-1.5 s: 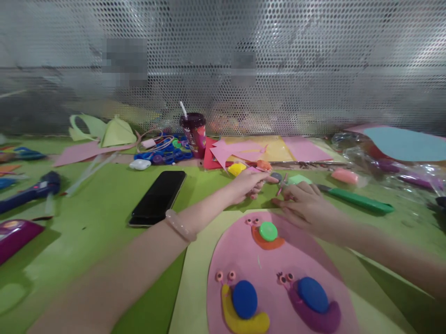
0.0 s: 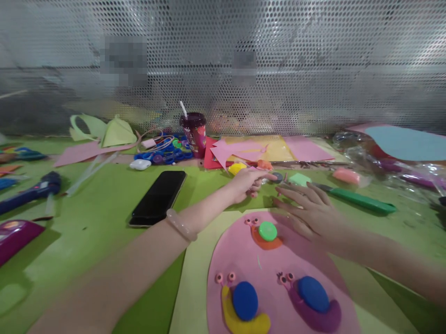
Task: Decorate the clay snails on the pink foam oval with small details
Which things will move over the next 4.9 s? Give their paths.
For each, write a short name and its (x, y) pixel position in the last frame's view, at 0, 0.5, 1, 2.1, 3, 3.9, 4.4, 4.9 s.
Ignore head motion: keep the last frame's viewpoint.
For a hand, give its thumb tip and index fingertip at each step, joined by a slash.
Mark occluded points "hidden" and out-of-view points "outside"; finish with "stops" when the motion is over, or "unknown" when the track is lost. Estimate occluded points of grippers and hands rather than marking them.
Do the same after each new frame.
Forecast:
left hand: (269, 172)/(277, 179) (271, 172)/(277, 179) (272, 174)/(278, 180) (270, 173)/(271, 180) (263, 147)/(269, 150) (240, 267)/(238, 279) (239, 267)/(245, 276) (241, 269)/(249, 277)
right hand: (286, 216)/(274, 206) (283, 218)/(270, 205) (281, 216)/(269, 204) (280, 198)/(279, 202) (285, 262)/(271, 260) (274, 257)/(276, 260) (269, 254)/(273, 257) (270, 252)/(272, 254)

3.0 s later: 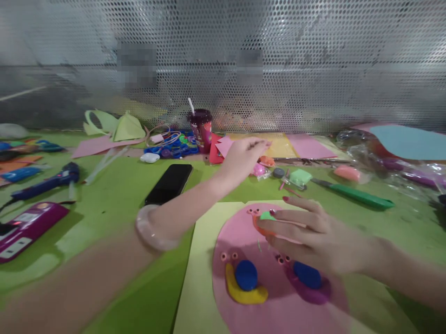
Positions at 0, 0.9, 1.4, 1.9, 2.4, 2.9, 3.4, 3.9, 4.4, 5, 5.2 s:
left hand: (266, 143)/(272, 146) (242, 249)/(240, 261) (241, 249)/(246, 259) (243, 252)/(249, 260) (243, 251)/(258, 255) (244, 251)/(258, 252) (244, 251)/(257, 256) (240, 244)/(253, 250) (241, 250)/(253, 254) (241, 251)/(251, 254) (243, 251)/(255, 251)
right hand: (283, 244)/(270, 245) (273, 243)/(274, 246) (269, 240)/(272, 243) (269, 238)/(271, 241) (278, 239)/(268, 238) (276, 248)/(266, 245) (277, 250)/(264, 243) (276, 252)/(271, 250) (277, 253)/(265, 249) (279, 250)/(267, 252) (279, 244)/(265, 243)

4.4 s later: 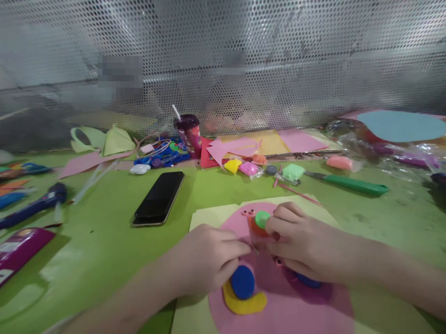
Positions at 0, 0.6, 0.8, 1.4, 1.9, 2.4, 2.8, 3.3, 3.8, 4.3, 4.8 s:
small lump of light green clay: hidden hidden hidden hidden hidden (237, 206) (247, 195) hidden hidden hidden hidden
left hand: (236, 253)/(250, 256) (236, 255)/(248, 257) (238, 254)/(252, 253) (239, 256)/(255, 255) (234, 245)/(249, 246) (243, 210)/(247, 186) (254, 196)/(254, 183) (246, 185)/(242, 189) (246, 187)/(243, 193) (251, 196)/(249, 197) (241, 211)/(250, 214)
right hand: (274, 252)/(262, 249) (276, 249)/(264, 252) (274, 243)/(261, 243) (276, 242)/(260, 244) (276, 241)/(259, 244) (281, 230)/(259, 231) (279, 247)/(288, 259) (279, 251)/(294, 265) (281, 254)/(290, 268) (284, 207)/(274, 200) (305, 191)/(296, 188)

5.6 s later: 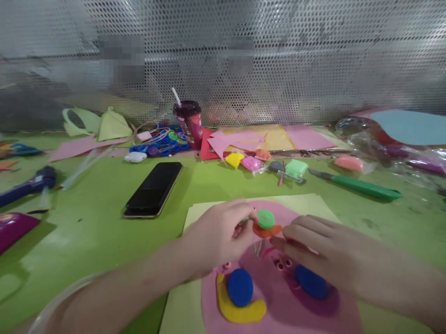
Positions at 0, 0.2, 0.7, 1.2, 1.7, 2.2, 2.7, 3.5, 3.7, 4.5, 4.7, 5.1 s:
pink plastic sculpting tool: (269, 250) (268, 247) (266, 244) (266, 243) (265, 243) (265, 242) (266, 241) (263, 240) (263, 241) (262, 241) (262, 240) (259, 239)
small lump of light green clay: hidden (244, 232) (243, 235) (242, 239) (241, 243) (241, 243) (240, 243) (239, 235) (240, 236) (239, 232) (239, 233) (239, 237)
left hand: (249, 224)/(260, 225) (248, 236)/(260, 238) (245, 246)/(256, 256) (245, 246)/(256, 255) (243, 245)/(255, 255) (245, 245)/(255, 255) (246, 243)/(257, 253) (246, 235)/(254, 244) (246, 236)/(254, 245) (245, 231)/(253, 240) (245, 233)/(254, 243) (244, 238)/(246, 249)
right hand: (296, 253)/(280, 250) (294, 250)/(282, 249) (290, 248)/(279, 246) (292, 245)/(279, 245) (290, 245)/(279, 244) (291, 243)/(279, 242) (292, 241)/(279, 241) (288, 239)/(279, 240) (288, 239)/(278, 240) (288, 239)/(277, 238) (287, 240)/(274, 240) (285, 238)/(268, 239)

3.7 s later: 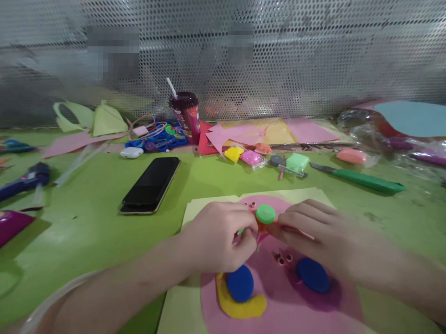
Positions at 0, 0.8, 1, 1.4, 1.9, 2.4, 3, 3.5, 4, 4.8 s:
pink plastic sculpting tool: (263, 237) (263, 237) (263, 236) (259, 234) (258, 232) (258, 233) (274, 207) (289, 184) (316, 276) (263, 248)
small lump of light green clay: (240, 232) (239, 227) (239, 228) (239, 233) (237, 226) (238, 223) (231, 204) (231, 192) (232, 195) (236, 200)
left hand: (246, 232)/(254, 240) (246, 227)/(253, 236) (245, 228)/(254, 239) (244, 233)/(246, 245) (242, 228)/(249, 243) (242, 228)/(249, 240) (239, 206)/(253, 210) (240, 193)/(250, 189) (244, 194)/(252, 189) (248, 202)/(257, 201)
right hand: (289, 234)/(279, 235) (290, 235)/(278, 234) (289, 235)/(275, 235) (287, 234)/(269, 234) (281, 225)/(268, 233) (274, 223)/(269, 230) (292, 220)/(276, 220) (311, 206)/(296, 207) (306, 294)/(281, 269) (296, 273)/(271, 271)

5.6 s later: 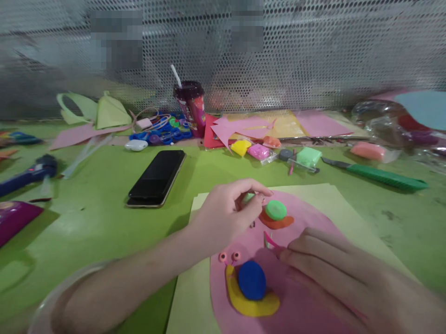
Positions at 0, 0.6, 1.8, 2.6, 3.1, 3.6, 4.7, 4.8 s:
pink plastic sculpting tool: (277, 246) (275, 242) (272, 241) (272, 241) (271, 250) (270, 252) (273, 254) (273, 254)
left hand: (262, 199)/(271, 200) (260, 202)/(269, 202) (258, 207)/(267, 209) stops
right hand: (314, 276)/(293, 278) (318, 271)/(301, 281) (320, 273)/(292, 278) (323, 282)/(290, 274) (326, 281)/(293, 279) (328, 293)/(287, 277) (322, 298)/(298, 291) (323, 299)/(298, 291)

